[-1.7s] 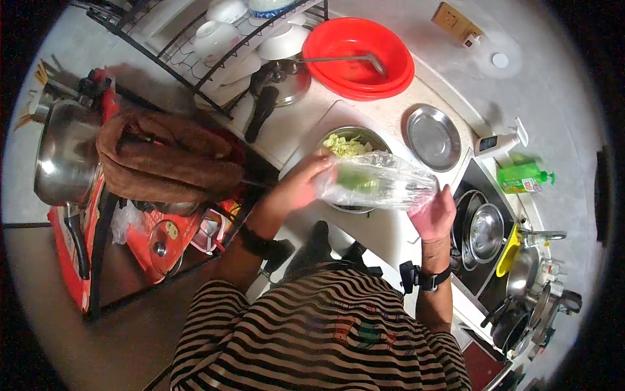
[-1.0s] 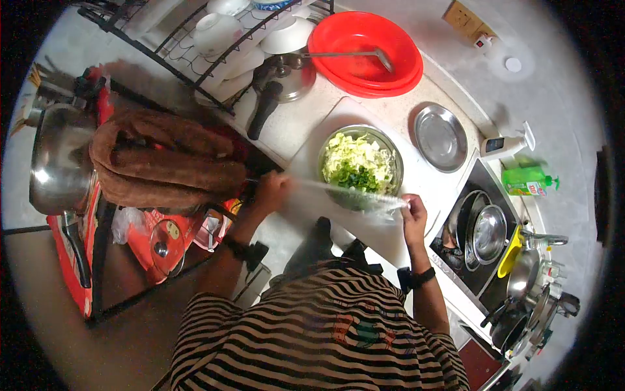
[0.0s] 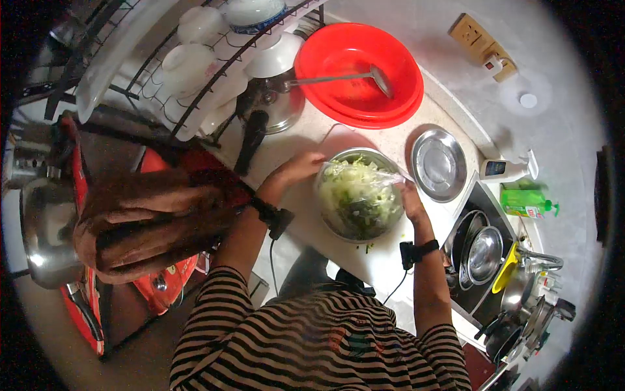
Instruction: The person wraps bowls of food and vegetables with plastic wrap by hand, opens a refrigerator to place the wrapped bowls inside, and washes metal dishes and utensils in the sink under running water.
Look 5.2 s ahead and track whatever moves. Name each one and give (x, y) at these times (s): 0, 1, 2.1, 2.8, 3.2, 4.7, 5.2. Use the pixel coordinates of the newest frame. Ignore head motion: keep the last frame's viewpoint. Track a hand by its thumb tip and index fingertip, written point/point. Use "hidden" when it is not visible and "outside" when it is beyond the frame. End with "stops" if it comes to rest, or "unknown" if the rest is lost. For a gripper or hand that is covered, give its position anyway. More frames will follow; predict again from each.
clear plastic wrap: (361, 194) (389, 240) (424, 380) outside outside outside outside
steel bowl of chopped vegetables: (360, 194) (402, 243) outside outside outside outside outside
left hand: (325, 166)/(328, 164) (335, 235)/(344, 226) (420, 371)/(429, 356) (458, 384)/(459, 378) outside outside outside
right hand: (397, 182)/(392, 176) (442, 245)/(445, 230) (437, 384)/(439, 381) outside outside outside unknown

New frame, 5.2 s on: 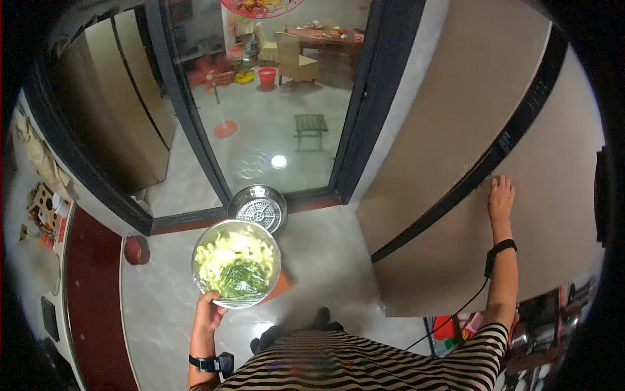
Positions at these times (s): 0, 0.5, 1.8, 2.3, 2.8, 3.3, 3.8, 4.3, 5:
clear plastic wrap: (236, 267) (236, 273) outside outside outside (544, 360) (543, 357) outside (477, 377)
steel bowl of chopped vegetables: (236, 264) (237, 270) outside outside outside (540, 362) (540, 358) outside (477, 377)
beige refrigerator door: (508, 220) (476, 286) outside outside hidden hidden hidden hidden hidden
left hand: (217, 295)/(218, 281) (219, 283)/(224, 273) (293, 374)/(305, 372) outside (510, 377)/(510, 381) (549, 343)/(547, 346) (549, 337)/(545, 342) (510, 365)/(511, 370) (474, 360)/(474, 361)
right hand: (495, 188)/(496, 181) (453, 246)/(457, 244) outside outside unknown

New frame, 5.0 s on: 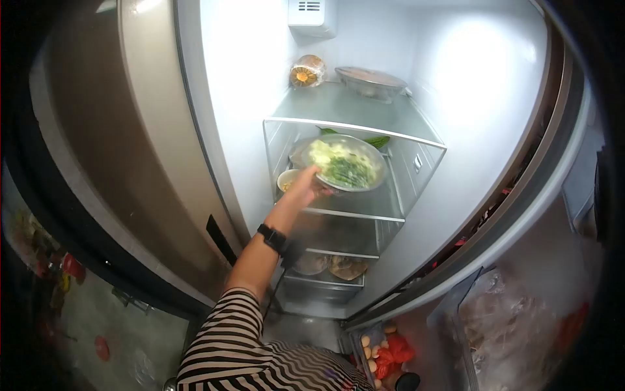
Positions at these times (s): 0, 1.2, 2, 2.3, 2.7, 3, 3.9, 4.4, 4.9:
clear plastic wrap: (343, 162) (323, 139) (321, 176) (321, 176) (321, 176) hidden hidden hidden hidden
steel bowl of chopped vegetables: (343, 163) (323, 141) (322, 179) (322, 179) (322, 179) hidden hidden hidden hidden
beige refrigerator door: hidden hidden hidden (499, 302) (475, 310) (388, 262) (398, 224) (398, 224) hidden
left hand: (319, 167)/(326, 167) (310, 142)/(312, 147) (237, 355)/(247, 351) (221, 389)/(230, 383) outside/(181, 389) (168, 365)/(172, 358) (395, 369)/(401, 367) (495, 344)/(495, 346) (541, 328)/(539, 333)

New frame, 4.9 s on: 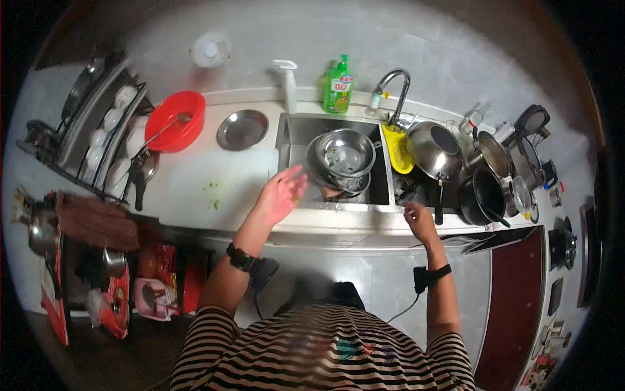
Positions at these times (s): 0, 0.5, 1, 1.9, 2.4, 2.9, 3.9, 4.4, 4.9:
shallow steel bowl: (347, 153) (347, 153) (347, 153) (347, 153) (346, 152) (352, 154) (313, 103) (235, 125) (239, 127)
shallow steel bowl: hidden hidden hidden hidden hidden hidden (338, 137) (334, 132) (347, 122)
left hand: (288, 171)/(300, 169) (344, 128)/(350, 129) (360, 120)/(366, 121) (361, 132)/(359, 130) (331, 151)/(322, 138) (327, 161)/(323, 159) (293, 113)/(301, 99) (219, 138)/(209, 138) (226, 138)/(217, 138)
right hand: (407, 213)/(406, 205) (413, 126)/(413, 115) (410, 129)/(413, 121) (365, 126)/(355, 125) (370, 156)/(379, 145) (381, 148)/(379, 149) (363, 163)/(372, 153) (365, 147)/(367, 136) (377, 143)/(381, 127)

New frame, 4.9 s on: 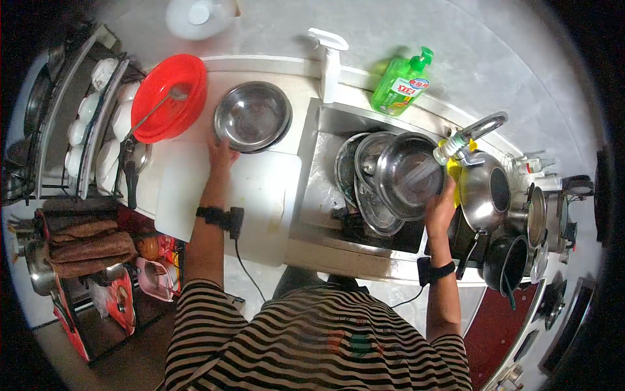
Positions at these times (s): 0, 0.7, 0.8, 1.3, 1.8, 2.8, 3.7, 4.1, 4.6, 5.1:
shallow steel bowl: (411, 176) (266, 106) (262, 109) (287, 101) (287, 101) (287, 101) hidden hidden hidden hidden
shallow steel bowl: (371, 158) (371, 158) (371, 158) (397, 185) (406, 195) (305, 125) (239, 111) (251, 111) stops
steel soup spoon: hidden (383, 160) (383, 160) (377, 180) (380, 201) (253, 127) hidden hidden (234, 124) (251, 114)
oval steel tray: (377, 207) (377, 207) (377, 207) (377, 207) (378, 201) (381, 186) (426, 205) (354, 192) (286, 200) (237, 181)
left hand: (231, 139)/(219, 134) (227, 139)/(223, 130) (222, 136)/(219, 127) (283, 147)/(276, 127) (373, 190)/(374, 190) (267, 142)/(264, 138) (204, 120)/(198, 126) (204, 113)/(199, 103) (222, 126)/(217, 110) (330, 190)/(336, 175)
right hand: (434, 196)/(446, 176) (401, 193)/(406, 196) (402, 192)/(404, 193) (416, 199)/(422, 191) (431, 207)/(433, 195) (395, 212)/(412, 204) (453, 225)/(455, 211) (395, 222)/(393, 209) (331, 206)/(330, 195) (341, 199)/(346, 188)

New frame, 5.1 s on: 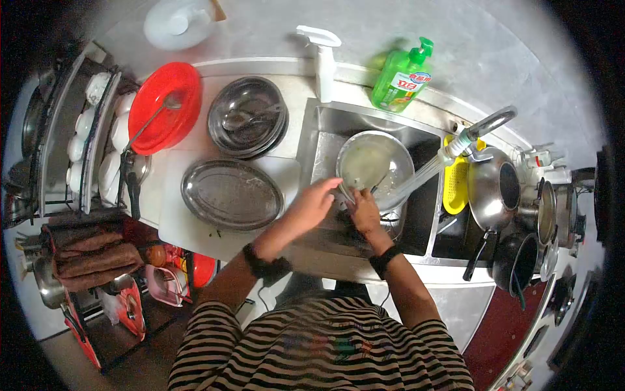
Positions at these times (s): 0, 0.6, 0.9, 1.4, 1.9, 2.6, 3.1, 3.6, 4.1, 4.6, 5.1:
deep steel mixing bowl: (375, 168) (386, 166) (388, 169) (381, 176) (386, 172) (404, 176) (424, 184) (417, 182) (401, 188) (391, 182) (401, 184)
round steel plate: hidden hidden hidden hidden hidden hidden (426, 176) (426, 176) (409, 165) (418, 166) (433, 182)
small steel ladle: (374, 188) (371, 191) (370, 192) (368, 195) (366, 192) (391, 205) (380, 203) (394, 181) (378, 178) (362, 175) (369, 179)
left hand: (329, 196)/(335, 180) (371, 215)/(361, 205) (372, 218)/(361, 208) (357, 222)/(358, 219) (352, 210)/(353, 209) (349, 179)/(349, 181) (361, 186)/(362, 188) (344, 178)/(353, 178) (325, 205)/(331, 205) (318, 198)/(326, 198) (335, 170)/(343, 167)
right hand: (343, 203)/(349, 190) (418, 206)/(416, 197) (415, 204)/(412, 194) (384, 205)/(383, 198) (382, 213)/(379, 201) (379, 223)/(377, 212) (376, 206)/(377, 201) (397, 196)/(398, 192) (388, 196)/(387, 191) (392, 192)/(392, 193) (412, 202)/(413, 198)

